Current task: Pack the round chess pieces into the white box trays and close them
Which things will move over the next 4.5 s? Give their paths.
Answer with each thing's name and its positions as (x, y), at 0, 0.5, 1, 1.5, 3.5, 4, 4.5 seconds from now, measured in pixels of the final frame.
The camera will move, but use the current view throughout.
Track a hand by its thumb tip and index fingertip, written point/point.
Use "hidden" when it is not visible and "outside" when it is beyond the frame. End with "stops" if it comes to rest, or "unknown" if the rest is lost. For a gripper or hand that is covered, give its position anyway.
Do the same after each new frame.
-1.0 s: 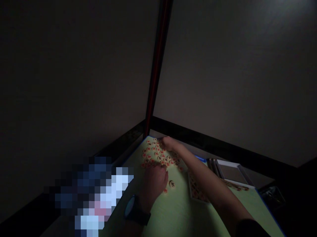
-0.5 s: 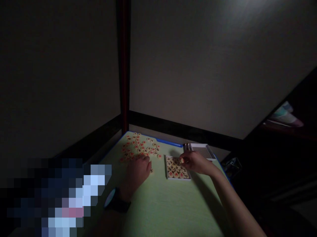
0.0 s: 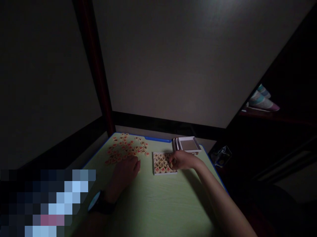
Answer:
round wooden chess piece: (171, 164) (172, 165) (159, 161) (157, 160) stops
left hand: (137, 162)/(136, 166) (138, 162)/(136, 166) (138, 162)/(137, 166) (138, 161)/(136, 166) (125, 158)/(124, 162) (131, 163)/(129, 164) (129, 163)/(129, 164)
right hand: (176, 168)/(170, 168) (176, 171)/(170, 168) (160, 165)/(158, 164) (160, 162)/(157, 166) unknown

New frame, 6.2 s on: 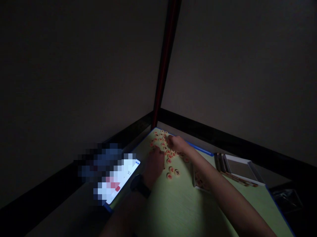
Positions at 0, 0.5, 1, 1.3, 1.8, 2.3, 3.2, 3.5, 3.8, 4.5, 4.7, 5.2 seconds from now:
round wooden chess piece: hidden hidden (166, 142) (165, 142) (203, 163) (203, 173) (203, 173) (204, 174) (204, 174) (202, 173) (202, 173) hidden
left hand: (161, 157)/(162, 158) (157, 155)/(156, 151) (159, 155)/(158, 153) (160, 155)/(159, 153) (161, 154)/(160, 154) (162, 154)/(160, 154) (160, 152)/(157, 154) (157, 152)/(156, 152) (156, 153)/(157, 153) (159, 151)/(157, 151) (159, 152)/(158, 151) (166, 159)/(165, 161)
right hand: (171, 145)/(168, 144) (172, 140)/(166, 140) (171, 145)/(166, 144) (169, 145)/(166, 144) (202, 165)/(199, 165) (206, 178)/(202, 176) (211, 180)/(200, 177) (211, 179)/(200, 177) (210, 179)/(200, 178) (212, 172)/(204, 171) (212, 167)/(203, 167) (193, 163)/(186, 162)

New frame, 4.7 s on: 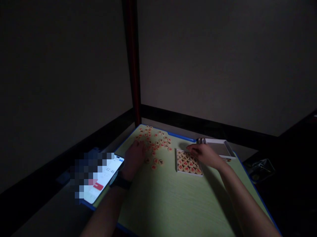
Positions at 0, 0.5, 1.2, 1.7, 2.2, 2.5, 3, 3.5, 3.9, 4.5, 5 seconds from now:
round wooden chess piece: hidden hidden (159, 146) (158, 146) (189, 152) (194, 160) (196, 163) (196, 165) hidden hidden hidden
round wooden chess piece: hidden hidden hidden hidden (154, 160) (153, 158) (153, 156) (156, 154) (189, 156) (194, 156) (194, 156)
left hand: (143, 147)/(143, 146) (150, 152)/(150, 154) (158, 163)/(156, 163) (156, 162)/(156, 160) (155, 159)/(154, 161) (153, 157)/(154, 160) (153, 155)/(154, 155) (156, 153)/(158, 150) (187, 158)/(189, 155) (170, 153)/(170, 153) (170, 153)/(170, 154)
right hand: (192, 151)/(186, 153) (175, 151)/(170, 151) (160, 148)/(159, 149) (159, 148)/(158, 147) (188, 150)/(185, 151) (197, 161)/(193, 161) (197, 164)/(191, 163) (198, 157)/(193, 158) (187, 158)/(182, 153) (196, 156)/(191, 158) (197, 157)/(191, 158)

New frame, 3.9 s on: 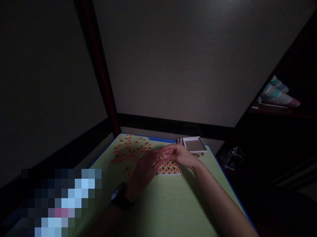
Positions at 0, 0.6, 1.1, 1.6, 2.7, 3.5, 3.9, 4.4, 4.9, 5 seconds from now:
round wooden chess piece: (162, 157) (173, 157) (173, 156) (173, 157) (174, 159) (174, 159) (174, 159) (174, 159) hidden hidden
left hand: (163, 160)/(165, 156) (151, 158)/(152, 158) (151, 158)/(151, 159) (145, 154)/(144, 158) (140, 152)/(137, 158) (129, 173)/(132, 175) (129, 172)/(133, 170) (128, 170)/(131, 172) (120, 165)/(124, 160) (121, 164)/(124, 160)
right hand: (161, 160)/(159, 156) (175, 156)/(172, 159) (177, 157)/(172, 159) (178, 159)/(173, 162) (178, 153)/(172, 154) (183, 143)/(178, 142) (183, 143)/(177, 142) stops

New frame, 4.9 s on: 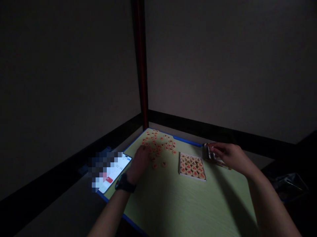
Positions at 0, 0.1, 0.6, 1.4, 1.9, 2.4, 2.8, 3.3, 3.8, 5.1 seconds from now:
left hand: (147, 155)/(150, 151) (147, 154)/(150, 152) (151, 152)/(152, 150) (160, 151)/(162, 151) (161, 149)/(163, 151) (190, 160)/(192, 162) (192, 162)/(192, 165) (191, 160)/(193, 163) (172, 152)/(175, 153) (180, 154)/(180, 154)
right hand: (212, 149)/(206, 149) (211, 149)/(206, 149) (209, 149)/(207, 150) (211, 149)/(206, 149) (212, 148)/(206, 148) (212, 148)/(206, 147) (212, 148)/(206, 147) (212, 148)/(206, 148) (212, 148)/(206, 147) (200, 159)/(195, 162)

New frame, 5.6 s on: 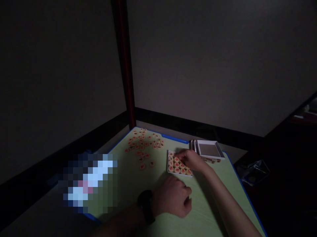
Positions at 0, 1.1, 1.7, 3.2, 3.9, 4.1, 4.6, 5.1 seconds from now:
round wooden chess piece: hidden hidden (161, 145) (167, 146) (171, 152) hidden hidden hidden
round wooden chess piece: hidden hidden hidden (154, 147) (154, 147) (154, 147) (154, 146) (171, 153)
left hand: (190, 204)/(185, 200) (200, 204)/(194, 201) (200, 210)/(193, 203) (197, 207)/(190, 202) (196, 205)/(190, 201) (196, 206)/(188, 203) (196, 207)/(192, 202) (195, 204)/(189, 200)
right hand: (184, 160)/(179, 165) (190, 157)/(181, 158) (191, 149)/(185, 149) (171, 148)/(166, 148) (174, 151)/(168, 154) (162, 147)/(157, 149) (155, 147)/(156, 146) (172, 154)/(174, 155)

